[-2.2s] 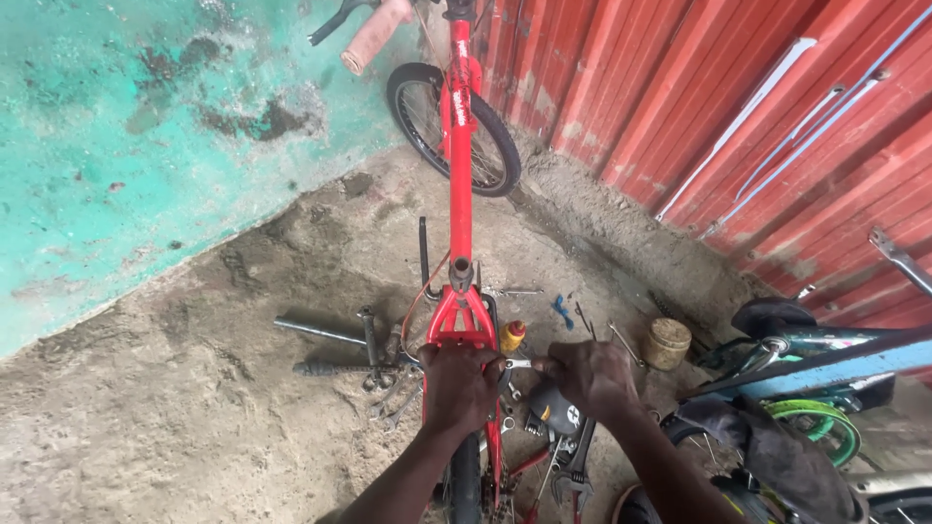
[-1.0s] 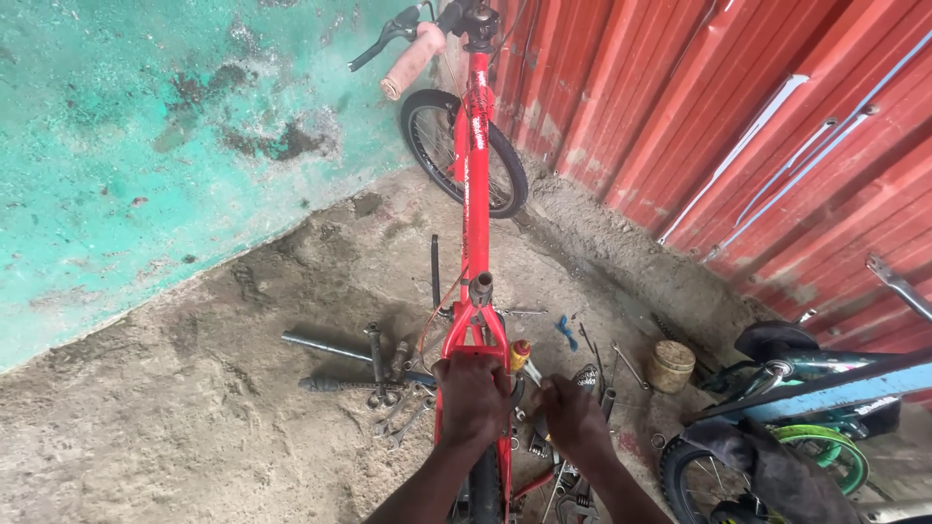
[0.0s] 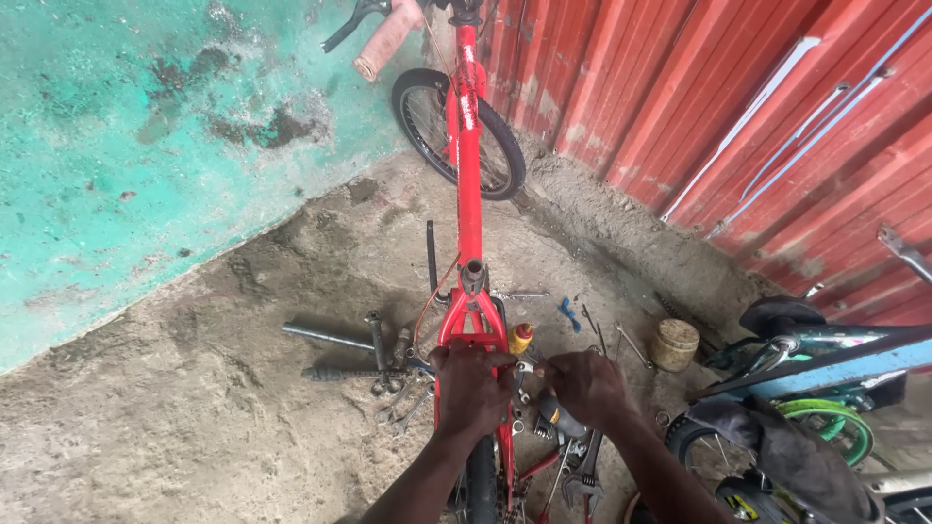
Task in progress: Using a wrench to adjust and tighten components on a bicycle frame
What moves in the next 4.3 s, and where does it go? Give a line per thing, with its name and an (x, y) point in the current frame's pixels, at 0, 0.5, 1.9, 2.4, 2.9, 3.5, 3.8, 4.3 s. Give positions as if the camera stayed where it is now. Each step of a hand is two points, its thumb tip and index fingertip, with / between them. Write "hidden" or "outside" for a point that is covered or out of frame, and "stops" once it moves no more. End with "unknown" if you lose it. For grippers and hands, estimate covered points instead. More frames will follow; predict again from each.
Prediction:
small silver wrench: (530, 367) (529, 377) (548, 343) (536, 353) stops
left hand: (512, 374)/(516, 367) (510, 372)/(517, 365) (466, 368)/(452, 370) (462, 374)/(450, 366) (462, 375)/(453, 367) (467, 377)/(452, 377) (458, 374)/(458, 389) (484, 393)/(471, 443)
right hand: (549, 367)/(541, 379) (541, 382)/(539, 401) (531, 374)/(526, 356) (522, 378)/(519, 371) (526, 376)/(518, 371) (525, 378)/(524, 376) stops

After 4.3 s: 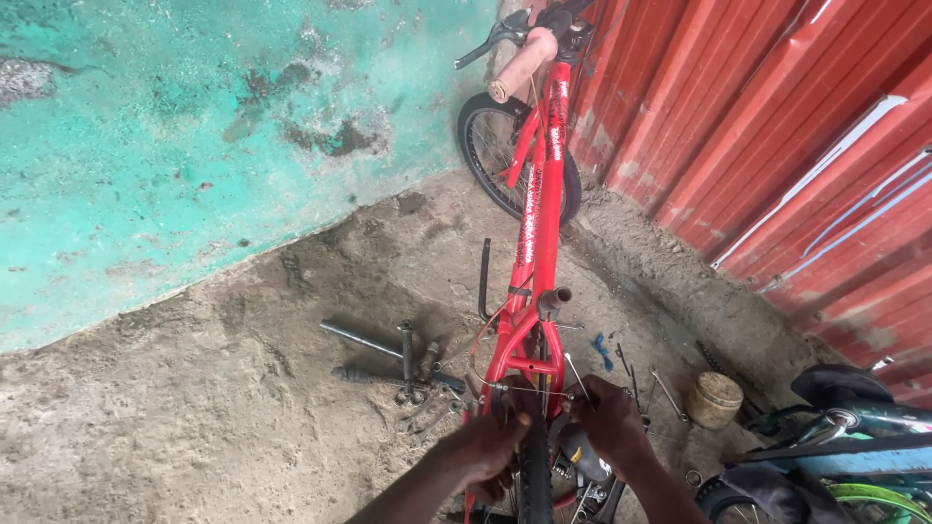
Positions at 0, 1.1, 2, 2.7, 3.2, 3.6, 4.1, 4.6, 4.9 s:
red bicycle: (542, 298) (535, 295) (544, 295) (536, 296) (537, 293) (532, 300) (551, 302) (562, 296) (522, 274)
left hand: (525, 415)/(506, 464) (528, 453)/(528, 459) (546, 441)/(541, 460) (540, 447)/(531, 466) (531, 441)/(508, 451) (480, 451)/(474, 450) (555, 476)/(523, 476) (568, 494)/(538, 487) (546, 471)/(530, 453)
right hand: (573, 406)/(569, 408) (569, 401)/(574, 399) (577, 417)/(569, 412) (571, 413)/(563, 411) (565, 397)/(560, 386) (557, 404)/(554, 398) (570, 395)/(562, 393) (579, 518)/(571, 509) outside

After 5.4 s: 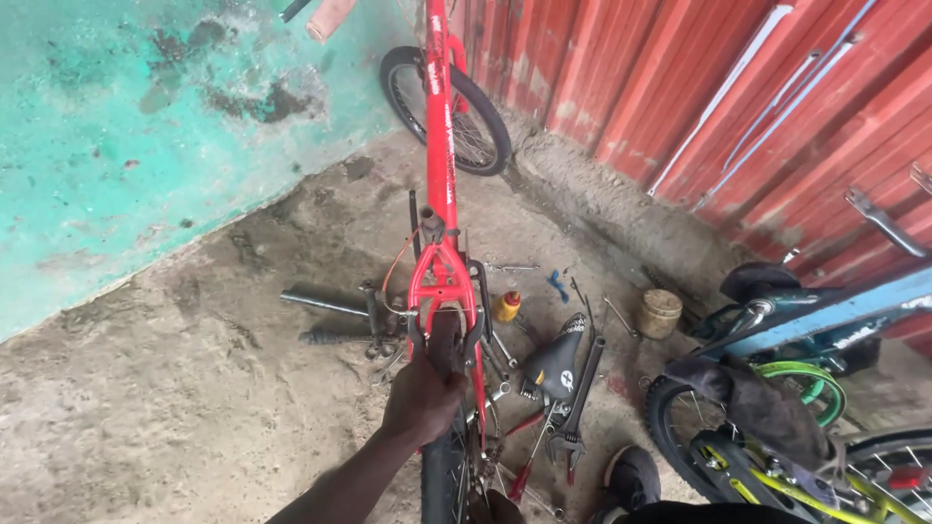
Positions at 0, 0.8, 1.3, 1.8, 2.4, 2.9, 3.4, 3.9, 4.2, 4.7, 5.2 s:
small silver wrench: hidden (532, 334) (530, 405) hidden hidden (502, 407) (540, 434) (526, 396) (516, 369) hidden hidden
right hand: (475, 494)/(479, 511) (516, 339)/(509, 326) (520, 415)/(508, 428) (497, 471)/(491, 471) (475, 440)/(469, 441) (489, 411)/(475, 420) (520, 454)/(514, 444) (524, 414)/(502, 417) (531, 321)/(517, 315) (502, 448)/(497, 442) (479, 452)/(476, 462)

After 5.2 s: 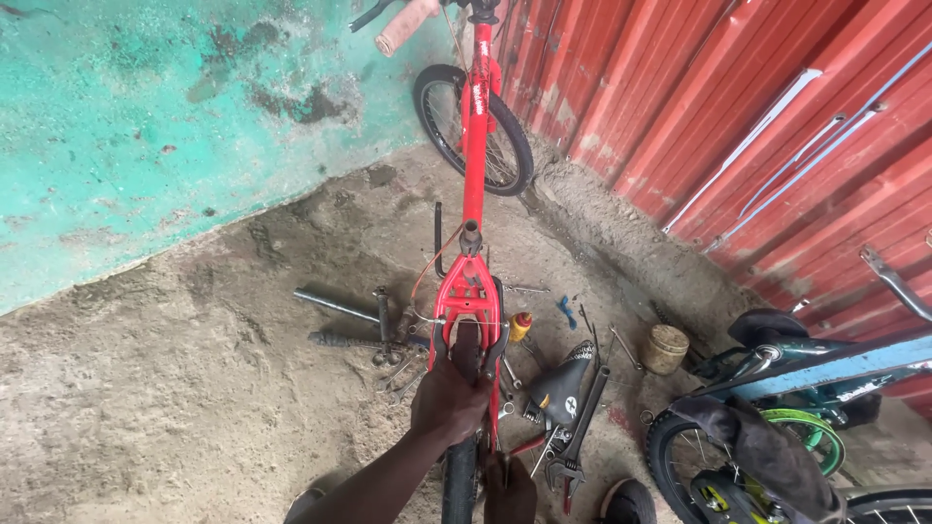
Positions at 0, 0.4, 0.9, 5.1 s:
red bicycle: (470, 237) (474, 233) (472, 240) (490, 236)
left hand: (485, 381)/(462, 381) (485, 382)/(455, 381) (474, 373)/(475, 348) (464, 416)/(453, 359)
right hand: (489, 466)/(484, 477) (522, 453)/(513, 458) (512, 376)/(502, 379) (488, 381)/(500, 367)

